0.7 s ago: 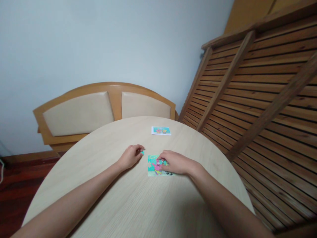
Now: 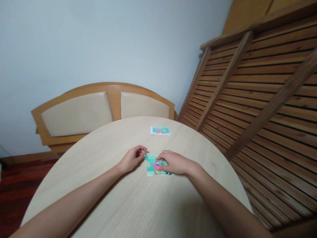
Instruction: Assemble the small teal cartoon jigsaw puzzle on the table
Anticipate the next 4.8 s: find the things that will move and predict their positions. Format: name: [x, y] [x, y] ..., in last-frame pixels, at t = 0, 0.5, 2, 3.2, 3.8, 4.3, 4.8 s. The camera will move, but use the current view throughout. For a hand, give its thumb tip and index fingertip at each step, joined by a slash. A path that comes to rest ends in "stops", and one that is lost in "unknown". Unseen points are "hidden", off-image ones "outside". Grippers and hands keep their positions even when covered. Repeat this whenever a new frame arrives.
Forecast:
teal cartoon jigsaw puzzle: [163, 166] [163, 166] [158, 163] [158, 160] stops
left hand: [145, 156]/[147, 151] [149, 163]/[150, 154] [149, 165]/[151, 153] [152, 169]/[154, 155] [150, 163]/[153, 155] [149, 163]/[151, 154] [149, 163]/[151, 153]
right hand: [158, 169]/[156, 161] [158, 170]/[156, 162] [148, 173]/[149, 153] [161, 162]/[161, 150] [170, 157]/[168, 149] [165, 160]/[164, 149] [166, 159]/[165, 150]

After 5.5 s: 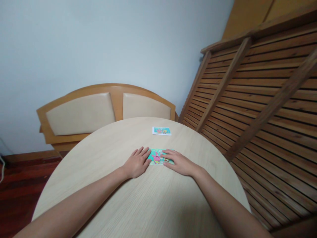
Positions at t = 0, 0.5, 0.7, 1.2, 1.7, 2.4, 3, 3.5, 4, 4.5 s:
teal cartoon jigsaw puzzle: [160, 157] [161, 157] [161, 157] [163, 153] [183, 144] [180, 132] [181, 133] [181, 133] [181, 133] [172, 153]
right hand: [163, 164]/[160, 156] [165, 165]/[160, 157] [164, 165]/[160, 157] [165, 160]/[164, 151] [183, 149]/[186, 144] [177, 134]/[183, 132] [168, 157]/[171, 147] [168, 161]/[170, 150] [171, 146]/[177, 138] [168, 176]/[162, 165]

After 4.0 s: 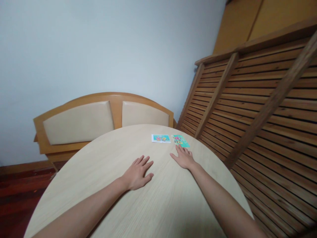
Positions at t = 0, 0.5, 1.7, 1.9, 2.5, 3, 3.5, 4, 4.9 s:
teal cartoon jigsaw puzzle: [180, 141] [173, 162] [174, 182] [174, 183] [164, 177] [163, 178] [159, 176] [158, 174] [157, 174]
left hand: [153, 175]/[153, 162] [152, 175]/[153, 160] [160, 191]/[168, 182] [160, 192]/[167, 182] [164, 195]/[160, 172] [159, 188]/[161, 175] [158, 186]/[158, 176] [159, 183]/[158, 173] [154, 176]/[156, 169]
right hand: [171, 154]/[176, 146] [169, 187]/[163, 175] [173, 161]/[178, 165] [174, 161]/[178, 168] [168, 168]/[170, 166] [166, 190]/[160, 166] [161, 177]/[162, 176] [160, 177]/[157, 169] [157, 180]/[154, 166]

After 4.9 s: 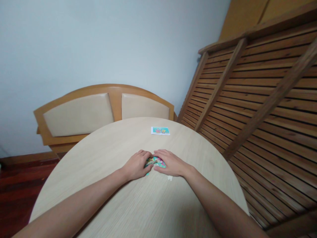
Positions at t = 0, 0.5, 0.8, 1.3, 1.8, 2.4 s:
left hand: [152, 165]/[154, 159] [152, 163]/[153, 162] [151, 155]/[150, 156] [150, 172]/[151, 154] [148, 177]/[152, 163] [146, 180]/[150, 161]
right hand: [155, 169]/[152, 156] [155, 164]/[154, 161] [154, 156]/[154, 157] [163, 175]/[161, 155] [160, 166]/[158, 162] [157, 174]/[154, 155]

